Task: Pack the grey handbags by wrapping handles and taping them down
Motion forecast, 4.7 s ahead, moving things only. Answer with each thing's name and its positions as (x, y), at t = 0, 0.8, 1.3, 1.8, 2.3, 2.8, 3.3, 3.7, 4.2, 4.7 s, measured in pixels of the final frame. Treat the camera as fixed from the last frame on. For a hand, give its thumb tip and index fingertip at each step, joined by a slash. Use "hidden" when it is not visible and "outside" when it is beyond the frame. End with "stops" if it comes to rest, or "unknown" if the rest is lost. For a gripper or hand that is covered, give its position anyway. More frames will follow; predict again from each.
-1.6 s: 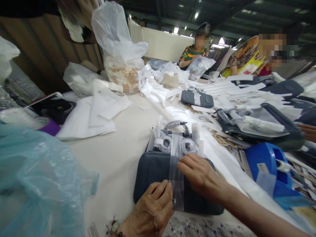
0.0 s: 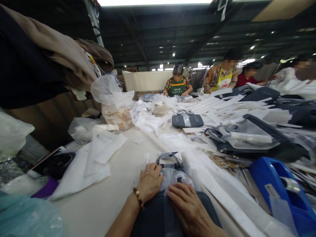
grey handbag with wrapped handles: (172, 205) (175, 189) (173, 191) (168, 193) (170, 194) (168, 195) (168, 195) (166, 195) (166, 198) (166, 199)
brown hang tag with string: hidden (222, 161) (223, 161) (208, 166) hidden hidden hidden hidden hidden hidden
left hand: (161, 175)/(162, 170) (166, 156)/(170, 158) (159, 156)/(166, 155) (153, 159)/(155, 161) (160, 164)/(164, 164) (159, 162)/(164, 161) (155, 167)/(161, 165) (152, 166)/(154, 165) (153, 171)/(156, 170) (153, 171)/(156, 169)
right hand: (177, 202)/(168, 193) (234, 172)/(224, 169) (225, 158)/(222, 159) (195, 144)/(195, 148) (165, 149)/(160, 149) (158, 157)/(158, 155) (167, 149)/(164, 151) (164, 150)/(164, 154) (160, 164)/(159, 166) (161, 164)/(159, 165)

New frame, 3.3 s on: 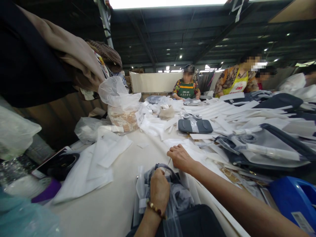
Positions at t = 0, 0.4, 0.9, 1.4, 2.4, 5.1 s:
grey handbag with wrapped handles: (174, 211) (172, 212) (172, 215) (172, 216) (174, 215) outside
left hand: (160, 177)/(166, 175) (157, 176)/(159, 175) (158, 182)/(162, 181) (158, 182)/(162, 181) (165, 179)/(165, 185) (129, 219)/(124, 200)
right hand: (174, 158)/(170, 159) (171, 160)/(171, 164) (166, 174)/(164, 176) (167, 175)/(165, 176) (172, 178)/(166, 170) (200, 199)/(198, 188)

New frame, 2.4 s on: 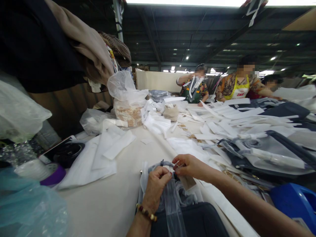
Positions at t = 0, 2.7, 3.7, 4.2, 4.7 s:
grey handbag with wrapped handles: (178, 211) outside outside outside outside
brown hang tag with string: (188, 182) hidden (169, 175) hidden hidden
white foam sheet: (119, 145) (119, 145) (115, 130) (198, 236) outside
left hand: (171, 175)/(170, 181) (135, 210)/(129, 193) (111, 145)/(112, 149) (211, 226)/outside outside
right hand: (177, 175)/(171, 168) (205, 197)/(201, 187) unknown

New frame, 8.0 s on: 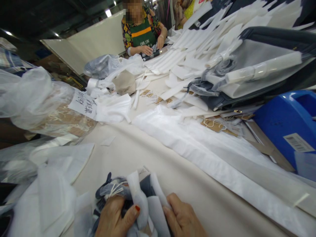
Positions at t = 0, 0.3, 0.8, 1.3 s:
grey handbag with wrapped handles: (136, 217) outside outside outside
white foam sheet: (160, 194) (171, 227) outside (174, 230)
left hand: (135, 201)/(127, 215) (137, 195)/(128, 207) (134, 195)/(126, 206) (133, 196)/(128, 206)
right hand: (163, 205)/(162, 213) (164, 210)/(165, 215) outside outside

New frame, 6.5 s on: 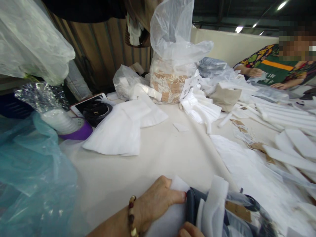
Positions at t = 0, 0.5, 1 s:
grey handbag with wrapped handles: (227, 224) (233, 229) outside
white foam sheet: (170, 211) (184, 190) outside
left hand: (186, 198)/(183, 205) (191, 190)/(186, 192) (187, 175)/(189, 186)

